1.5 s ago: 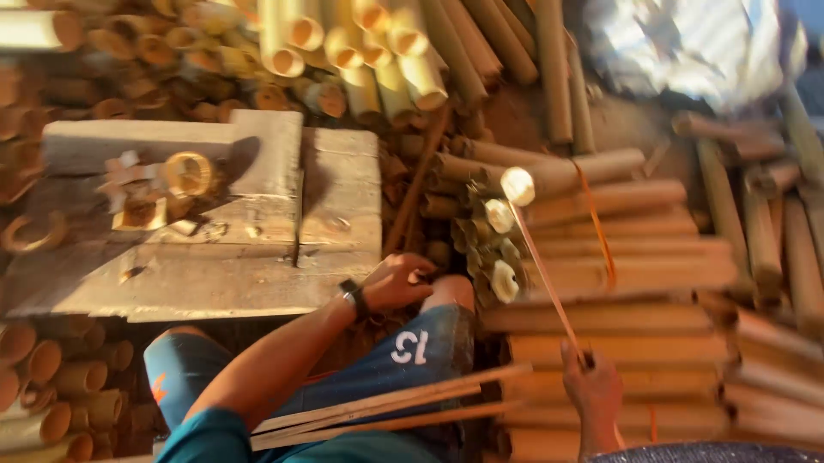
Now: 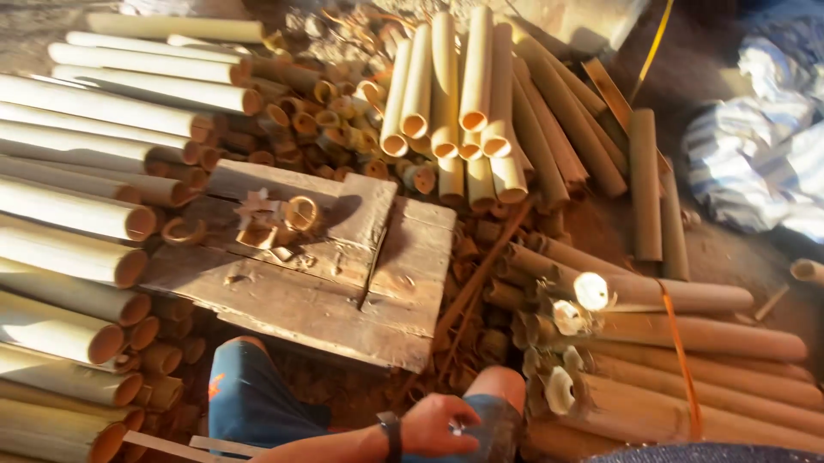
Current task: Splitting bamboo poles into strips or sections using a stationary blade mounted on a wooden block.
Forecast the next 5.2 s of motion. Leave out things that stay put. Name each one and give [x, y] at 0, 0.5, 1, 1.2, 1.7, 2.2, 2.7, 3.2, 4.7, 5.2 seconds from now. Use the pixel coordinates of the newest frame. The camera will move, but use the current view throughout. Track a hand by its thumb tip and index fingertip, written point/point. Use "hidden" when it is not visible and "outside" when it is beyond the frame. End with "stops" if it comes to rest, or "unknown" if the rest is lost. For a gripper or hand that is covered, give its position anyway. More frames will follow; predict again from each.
long thick bamboo pole: hidden hidden [533, 384] [458, 359] [432, 371] [431, 365] [458, 347] [502, 323] [511, 305] [507, 310]
thin bamboo measuring strip: hidden hidden [510, 387] [424, 365] [420, 363] [416, 353] [428, 319] hidden hidden hidden

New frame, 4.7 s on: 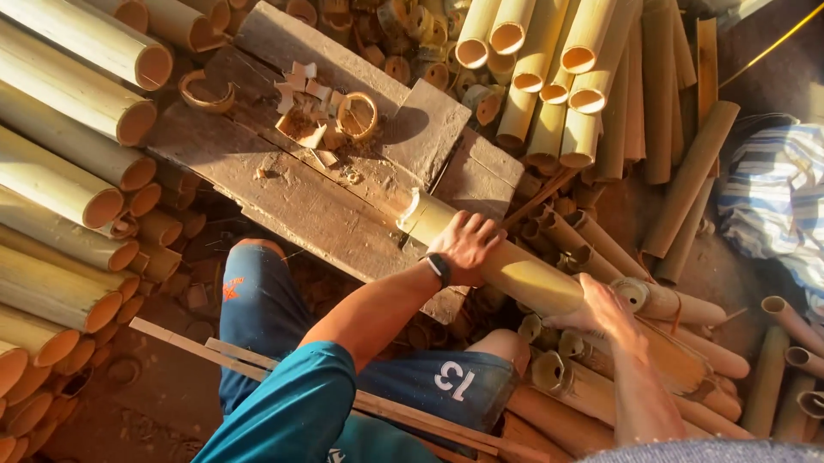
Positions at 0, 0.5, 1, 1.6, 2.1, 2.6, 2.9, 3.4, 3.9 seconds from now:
long thick bamboo pole: [554, 293] [552, 299] [556, 295] [537, 347] [537, 358] [538, 362] [574, 392] outside [602, 327]
thin bamboo measuring strip: hidden hidden hidden hidden [522, 347] [521, 367] [497, 375] [457, 388] [416, 401]
left hand: [481, 262]/[499, 230] [489, 288]/[505, 238] [485, 247]/[499, 229] [431, 279]/[417, 262] [424, 274]/[411, 273] [428, 288]/[415, 286] [446, 296]/[438, 290] [370, 163]/[372, 143] [519, 315]/[548, 233]
right hand: [549, 327]/[578, 283] [547, 327]/[566, 293] [545, 321]/[566, 299] [522, 374]/[558, 334] [552, 360]/[553, 339] [575, 388]/[555, 369] [623, 409]/[610, 385] [724, 461]/[752, 451] [586, 424]/[607, 385]

